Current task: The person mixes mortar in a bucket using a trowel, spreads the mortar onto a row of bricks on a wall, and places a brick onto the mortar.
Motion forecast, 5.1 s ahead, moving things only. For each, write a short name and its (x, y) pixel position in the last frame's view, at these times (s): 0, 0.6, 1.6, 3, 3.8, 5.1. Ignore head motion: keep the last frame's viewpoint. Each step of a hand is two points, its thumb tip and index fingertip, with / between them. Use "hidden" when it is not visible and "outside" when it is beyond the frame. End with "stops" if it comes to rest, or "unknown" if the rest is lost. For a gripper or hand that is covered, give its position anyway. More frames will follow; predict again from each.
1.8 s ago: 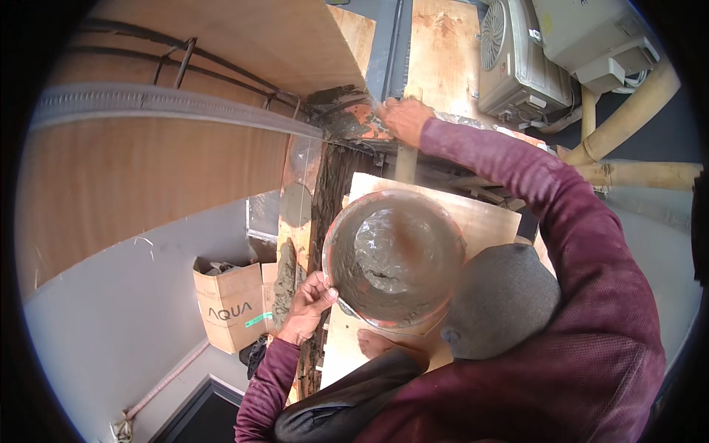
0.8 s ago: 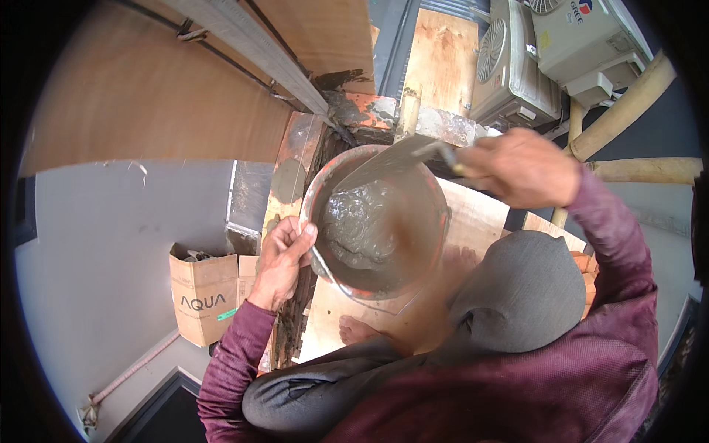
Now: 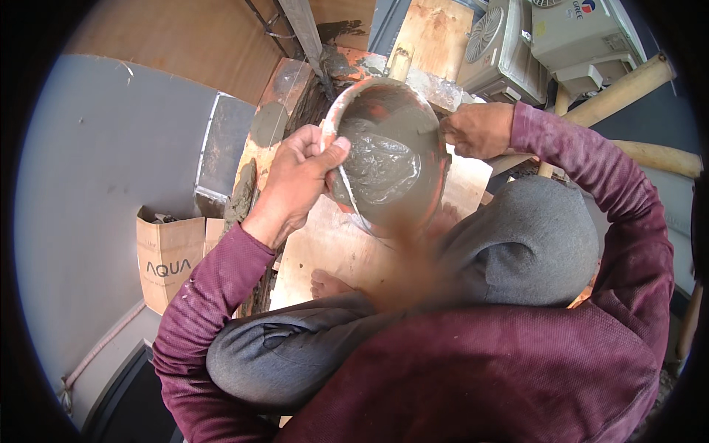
orange mortar bucket: (384, 157) (372, 159) (347, 176) (343, 191) (281, 182) (345, 173)
wooden-handled trowel: (408, 124) (414, 160) (357, 38) hidden hidden (368, 125)
left hand: (350, 143)/(342, 152) (320, 152)/(315, 160) (279, 210)/(279, 196) (174, 254)/(232, 217) (203, 214)/(213, 200) (307, 192)/(305, 190)
right hand: (459, 145)/(465, 143) (469, 186)/(449, 177) (364, 43)/(373, 47) (329, 129)/(330, 119) (308, 120)/(308, 113) (407, 130)/(400, 115)

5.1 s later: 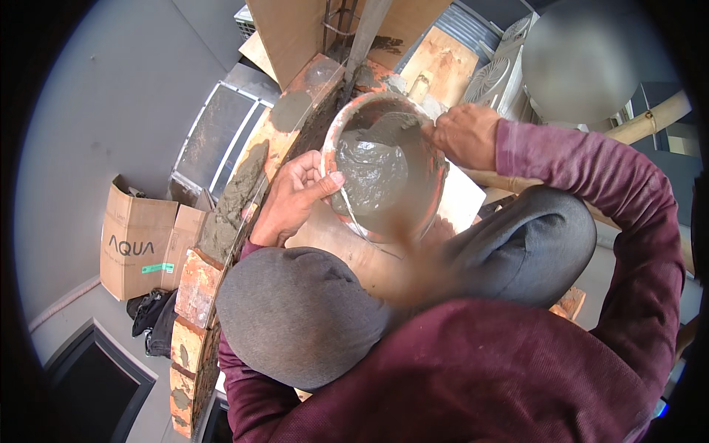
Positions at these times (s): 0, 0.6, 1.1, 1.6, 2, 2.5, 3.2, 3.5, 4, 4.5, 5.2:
orange mortar bucket: (383, 166) (378, 167) (359, 164) (347, 165) (351, 164) (430, 140) (415, 143) (392, 147) (377, 150) (360, 162) (375, 151)
wooden-handled trowel: (405, 131) (407, 171) (392, 170) (452, 97) (397, 55) (459, 115) (457, 65) (382, 89) (379, 75) (391, 76) (389, 72)
left hand: (343, 176)/(337, 175) (341, 192)/(338, 183) (301, 206)/(305, 191) (292, 218)/(296, 210) (295, 221)/(296, 212) (302, 179)/(303, 182) (287, 173)/(287, 179) (270, 194)/(269, 200) (265, 200)/(267, 201) (253, 204)/(258, 205) (266, 199)/(272, 203)
right hand: (441, 142)/(435, 128) (465, 190)/(446, 180) (476, 187)/(450, 172) (516, 132)/(499, 116) (420, 62)/(427, 67) (527, 145)/(517, 127) (501, 95)/(496, 96) (393, 121)/(396, 125) (395, 111)/(393, 107) (395, 114)/(395, 108) (415, 108)/(411, 101)

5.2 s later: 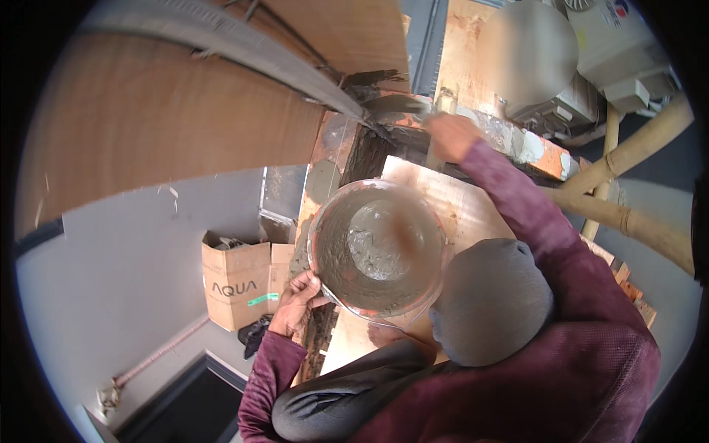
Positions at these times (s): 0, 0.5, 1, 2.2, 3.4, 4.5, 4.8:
orange mortar bucket: (377, 248) (358, 263) (359, 268) (359, 268) (359, 268) (369, 253) (378, 255)
wooden-handled trowel: (399, 107) (443, 200) (368, 227) (388, 223) (404, 204) (389, 231) (376, 247)
left hand: (316, 278)/(323, 279) (325, 272)/(332, 272) (340, 288)/(302, 272) (303, 412)/(317, 383) (312, 397)/(313, 386) (293, 269)/(312, 262) (293, 273)/(320, 260)
right hand: (440, 139)/(435, 130) (544, 227)/(511, 195) (495, 242)/(471, 208) (469, 249)/(471, 218) (473, 217)/(468, 180) (457, 254)/(444, 239) (440, 244)/(440, 234)

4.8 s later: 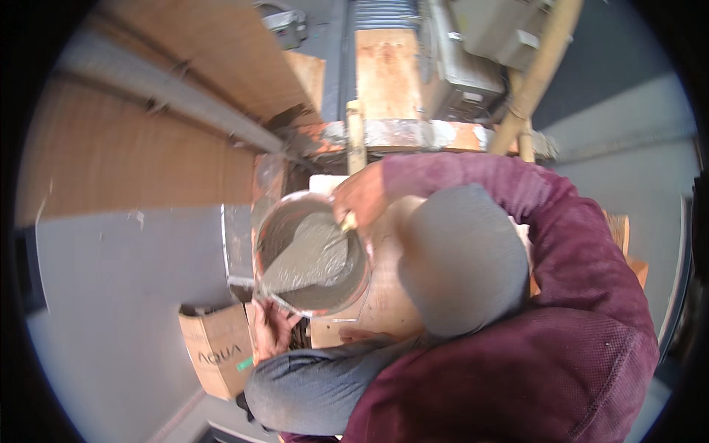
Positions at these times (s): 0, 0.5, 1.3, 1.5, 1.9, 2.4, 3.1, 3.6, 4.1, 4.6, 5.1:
orange mortar bucket: (314, 255) (311, 258) (311, 289) (297, 371) outside outside outside stops
wooden-handled trowel: (312, 250) (299, 273) (271, 306) (276, 403) outside outside outside outside (417, 428) (404, 429) (357, 440)
grey mortar bucket: (425, 435) (425, 435) (425, 435) (425, 435) (425, 435) (425, 435) (425, 435) (425, 435) (418, 429) (406, 433) (379, 430)
left hand: (252, 299)/(276, 285) (284, 442)/(282, 416) outside outside (495, 441)/(491, 431) (494, 440)/(498, 431) unknown
right hand: (368, 231)/(366, 224) (355, 251)/(334, 252) (328, 297)/(312, 296) (315, 409)/(306, 394) outside outside outside/(301, 430) (395, 442)/(389, 439) (391, 428)/(387, 428) (387, 423)/(383, 425) (342, 424)/(341, 419)

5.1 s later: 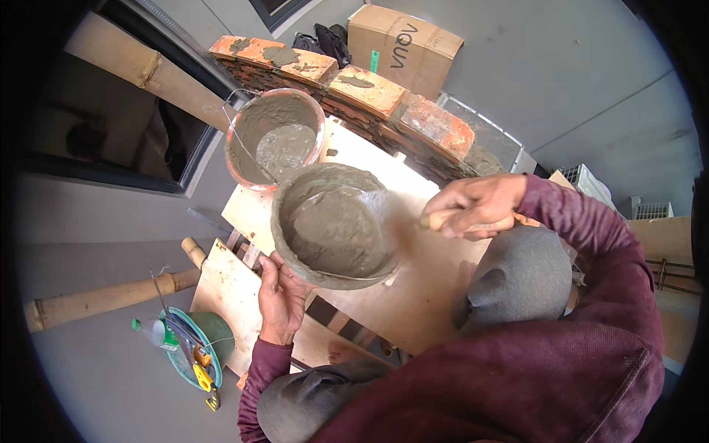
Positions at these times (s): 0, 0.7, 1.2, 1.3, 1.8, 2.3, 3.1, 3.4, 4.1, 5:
wooden-handled trowel: (377, 217) (338, 59) (347, 82) (356, 85) (334, 73) (371, 86) (346, 78) (400, 100) (365, 203) (390, 232)
grey mortar bucket: (335, 226) (315, 253) (315, 253) (315, 253) (315, 253) (315, 253) (315, 253) (315, 253) (339, 243) (336, 244)
left hand: (263, 258)/(293, 247) (222, 319)/(253, 299) (304, 384)/(296, 339) (303, 376)/(298, 331) (308, 373)/(308, 330) (300, 389)/(303, 345) (299, 368)/(302, 337) (247, 293)/(254, 290) (298, 270)/(289, 247) (281, 274)/(279, 254)
right hand: (443, 236)/(446, 236) (368, 86)/(367, 81) (366, 89)/(366, 102) (374, 92)/(378, 106) (345, 67)/(350, 79) (395, 90)/(395, 101) (373, 91)/(372, 91) (426, 111)/(422, 111) (413, 209)/(422, 199) (446, 239)/(456, 244)

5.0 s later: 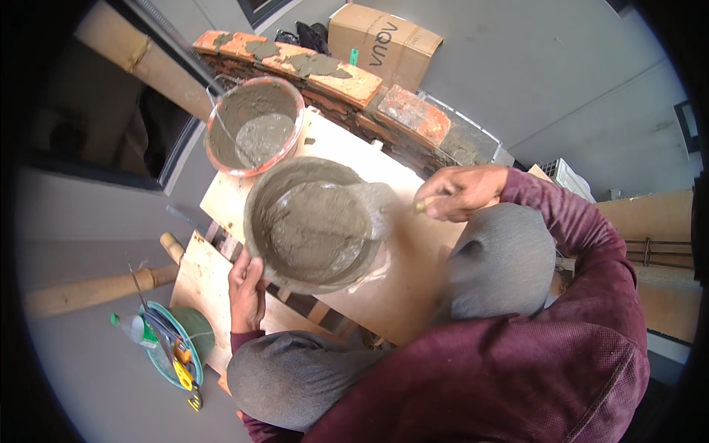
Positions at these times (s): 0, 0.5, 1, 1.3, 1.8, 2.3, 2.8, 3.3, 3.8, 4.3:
wooden-handled trowel: (368, 208) (399, 86) (394, 110) (391, 93) (411, 120) (353, 190) (349, 240) (394, 142) (423, 101) (411, 114)
grey mortar bucket: (314, 225) (294, 236) (294, 236) (294, 236) (296, 238) (317, 225) (334, 225) (299, 238) stops
left hand: (259, 259)/(257, 240) (180, 302)/(205, 273) (229, 358)/(254, 309) (224, 355)/(253, 308) (241, 270)/(246, 259) (264, 257)/(267, 235) (282, 256)/(289, 231) (212, 278)/(248, 259) (200, 336)/(214, 288) (229, 338)/(252, 302)
right hand: (424, 212)/(435, 220) (428, 120)/(430, 111) (409, 127)/(408, 140) (413, 112)/(420, 115) (445, 146)/(443, 142) (419, 191)/(414, 176) (399, 235)/(399, 237) (450, 172)/(448, 175) (439, 130)/(441, 135) (432, 126)/(440, 142)

